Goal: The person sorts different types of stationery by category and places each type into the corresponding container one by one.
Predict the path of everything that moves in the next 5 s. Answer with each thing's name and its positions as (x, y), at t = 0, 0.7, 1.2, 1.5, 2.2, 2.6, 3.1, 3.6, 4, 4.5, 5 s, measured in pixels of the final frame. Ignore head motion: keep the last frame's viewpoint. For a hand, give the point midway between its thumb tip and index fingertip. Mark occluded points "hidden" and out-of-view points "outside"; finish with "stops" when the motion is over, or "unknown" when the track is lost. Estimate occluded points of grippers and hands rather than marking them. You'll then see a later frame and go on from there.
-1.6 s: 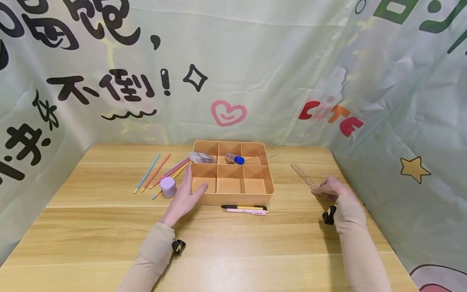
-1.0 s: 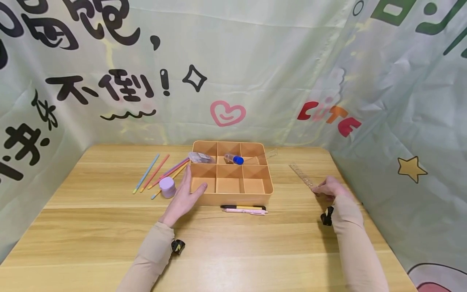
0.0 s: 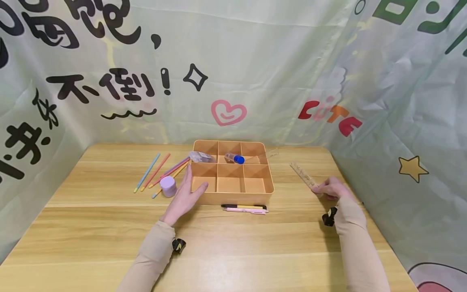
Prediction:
clear plastic ruler: (305, 177) (313, 177) (315, 176) (313, 173) (307, 158) (301, 149) (289, 140) (278, 137) (268, 142) (263, 146) (261, 149)
right hand: (321, 193) (326, 190) (328, 187) (327, 183) (321, 164) (313, 152) (306, 140) (297, 127) (287, 126) (281, 130) (276, 133)

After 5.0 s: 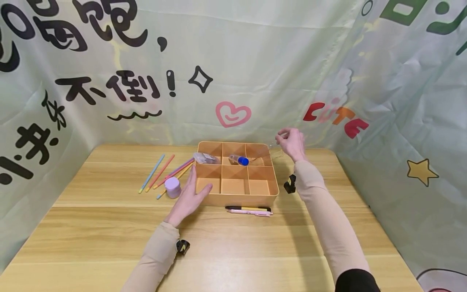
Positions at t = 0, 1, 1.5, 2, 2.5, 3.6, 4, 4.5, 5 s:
right hand: (281, 135) (280, 139) (286, 137) (283, 167) (274, 171) stops

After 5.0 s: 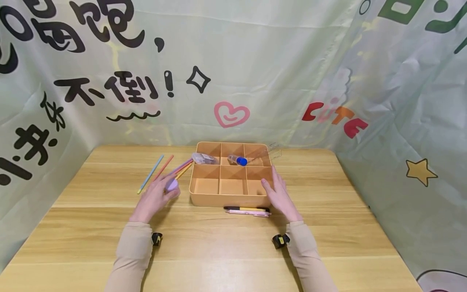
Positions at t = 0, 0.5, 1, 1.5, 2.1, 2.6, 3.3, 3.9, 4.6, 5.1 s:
small jar with purple lid: (172, 187) (173, 187) (170, 181) (171, 176) (185, 174) (198, 172) (205, 176) (208, 182) stops
left hand: (179, 182) (179, 182) (176, 177) (177, 170) (191, 168) (205, 168) (213, 174) (215, 181) stops

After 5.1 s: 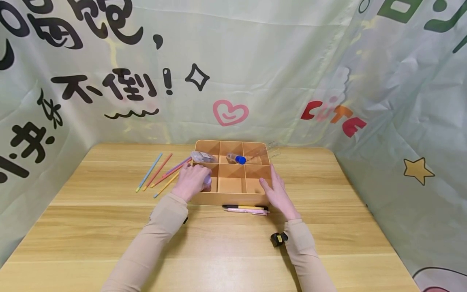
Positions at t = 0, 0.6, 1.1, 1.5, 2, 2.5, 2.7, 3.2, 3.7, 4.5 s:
yellow pencil: (170, 182) (170, 182) (170, 182) (170, 182) (173, 179) (172, 178) (172, 179) (169, 178) (158, 164) (143, 147)
left hand: (214, 182) (215, 178) (173, 169) (165, 191) (162, 194) (158, 195) (158, 194) (156, 190) (154, 187) (140, 163)

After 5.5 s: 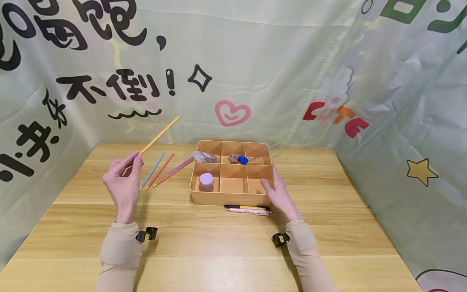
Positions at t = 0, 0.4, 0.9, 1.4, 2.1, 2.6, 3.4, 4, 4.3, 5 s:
yellow pencil: (155, 140) (166, 142) (179, 149) (189, 156) (207, 167) (215, 176) (224, 183) (226, 185) stops
left hand: (141, 154) (151, 155) (164, 159) (175, 163) (196, 174) (212, 182) (220, 189) (222, 191) stops

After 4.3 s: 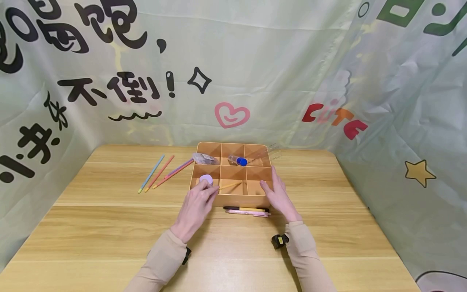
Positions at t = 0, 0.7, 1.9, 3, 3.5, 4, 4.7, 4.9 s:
left hand: (222, 193) (222, 194) (169, 183) (171, 194) (163, 199) (165, 199) (163, 200) (161, 199)

